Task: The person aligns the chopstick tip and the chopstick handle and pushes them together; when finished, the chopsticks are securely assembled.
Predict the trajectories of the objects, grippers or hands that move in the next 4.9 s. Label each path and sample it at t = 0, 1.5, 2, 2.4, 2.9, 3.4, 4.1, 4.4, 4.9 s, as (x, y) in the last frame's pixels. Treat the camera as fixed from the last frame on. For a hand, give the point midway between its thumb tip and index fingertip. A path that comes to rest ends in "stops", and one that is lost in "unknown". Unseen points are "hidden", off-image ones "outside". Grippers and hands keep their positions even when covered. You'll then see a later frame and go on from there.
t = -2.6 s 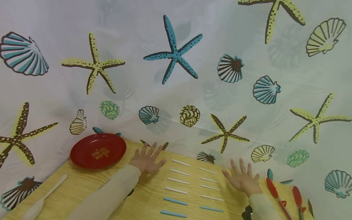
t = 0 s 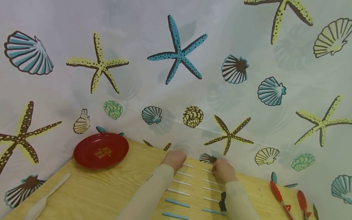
white chopstick handle: (185, 165) (190, 170) (191, 174) (192, 175) stops
white chopstick tip: (210, 171) (211, 174) (211, 178) (210, 180) (210, 181) (208, 182) (209, 180) (208, 180) (202, 174)
left hand: (172, 158) (177, 164) (178, 169) (179, 169) (179, 171) (178, 172) (180, 170) (180, 170) (182, 172)
right hand: (199, 166) (200, 169) (198, 173) (197, 174) (196, 176) (197, 177) (197, 175) (196, 174) (193, 169)

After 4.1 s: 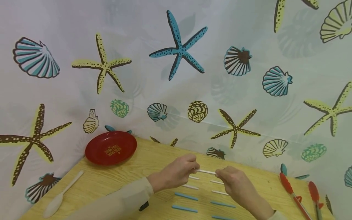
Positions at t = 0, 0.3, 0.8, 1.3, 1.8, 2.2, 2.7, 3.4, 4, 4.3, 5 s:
white chopstick handle: (200, 170) (200, 171) (198, 171) (177, 168) (156, 169) (144, 171) stops
white chopstick tip: (215, 174) (214, 173) (208, 168) (190, 152) (164, 149) (153, 151) (152, 152) (152, 151) (150, 155) stops
white chopstick handle: (193, 178) (193, 178) (193, 178) (193, 178) (193, 178) (193, 178) (193, 178) (193, 178) (193, 178) (193, 178) (196, 168)
left hand: (186, 164) (186, 164) (188, 167) (172, 158) (152, 155) (143, 156) (142, 157) (143, 156) (176, 154) (181, 157) (179, 161)
right hand: (203, 169) (202, 168) (199, 163) (199, 156) (203, 165) (204, 166) (204, 168) (205, 167) (205, 166) stops

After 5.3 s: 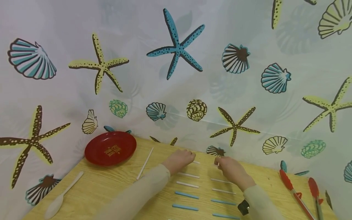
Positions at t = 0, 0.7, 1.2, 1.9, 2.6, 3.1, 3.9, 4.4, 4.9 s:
white chopstick handle: (195, 162) (194, 166) (196, 169) (198, 170) (196, 169) (198, 168) (175, 167) (159, 166) (151, 173)
white chopstick tip: (219, 164) (213, 170) (210, 171) (210, 171) (207, 170) (205, 167) (187, 151) (169, 147) (159, 154)
left hand: (178, 154) (179, 162) (182, 165) (183, 165) (179, 164) (184, 164) (167, 159) (154, 155) (147, 159)
right hand: (204, 161) (200, 165) (199, 168) (199, 167) (196, 166) (195, 164) (195, 162) (200, 169) (201, 173)

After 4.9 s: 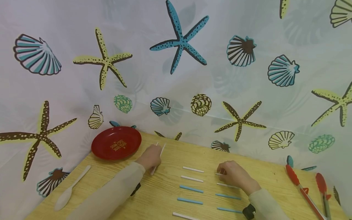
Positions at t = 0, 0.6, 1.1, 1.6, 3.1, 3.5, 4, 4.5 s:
white chopstick handle: (193, 169) (193, 169) (193, 169) (198, 170) (202, 159) stops
white chopstick tip: (221, 175) (221, 175) (221, 174) (221, 172) (215, 161) (215, 160) (214, 160) (213, 163)
left hand: (151, 154) (150, 153) (172, 157) (186, 162) (189, 155) stops
right hand: (205, 168) (206, 168) (207, 168) (207, 165) (202, 157) (202, 156) (201, 157) (200, 159)

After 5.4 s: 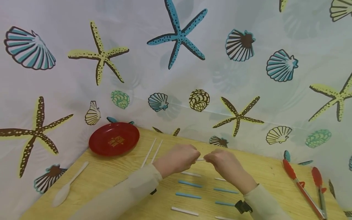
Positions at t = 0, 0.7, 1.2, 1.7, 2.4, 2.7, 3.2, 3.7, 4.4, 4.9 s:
white chopstick handle: (196, 161) (177, 161) (163, 161) stops
white chopstick tip: (205, 160) (187, 140) (169, 145) (165, 146) stops
white chopstick handle: (191, 174) (191, 174) (191, 174) (191, 174) (191, 174) (191, 174) (194, 176) (198, 161) (202, 158) (204, 157)
white chopstick tip: (222, 179) (222, 179) (222, 179) (222, 180) (222, 180) (222, 179) (221, 177) (221, 167) (216, 161) (214, 159)
left hand: (182, 156) (171, 151) (156, 154) (154, 153) (160, 151) (177, 159) (181, 169) (186, 157) (190, 153) (190, 152)
right hand: (194, 156) (200, 161) (206, 172) (208, 174) (208, 173) (208, 172) (207, 170) (206, 162) (203, 156) (203, 155)

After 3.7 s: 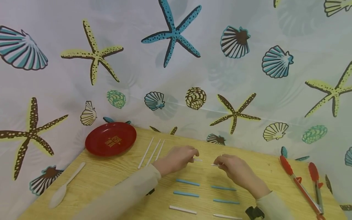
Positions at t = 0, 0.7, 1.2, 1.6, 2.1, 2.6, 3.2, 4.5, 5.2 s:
white chopstick handle: (195, 159) (199, 157) (201, 156) (200, 154) (195, 159) (175, 157) (167, 161) (161, 162) (161, 162)
white chopstick tip: (217, 165) (212, 159) (210, 157) (209, 155) (204, 155) (186, 135) (173, 143) hidden (166, 146)
left hand: (184, 156) (187, 152) (187, 151) (186, 150) (183, 156) (170, 148) (162, 153) (164, 153) (178, 176)
right hand: (203, 160) (200, 154) (200, 154) (197, 152) (195, 150) (201, 168) (204, 180) stops

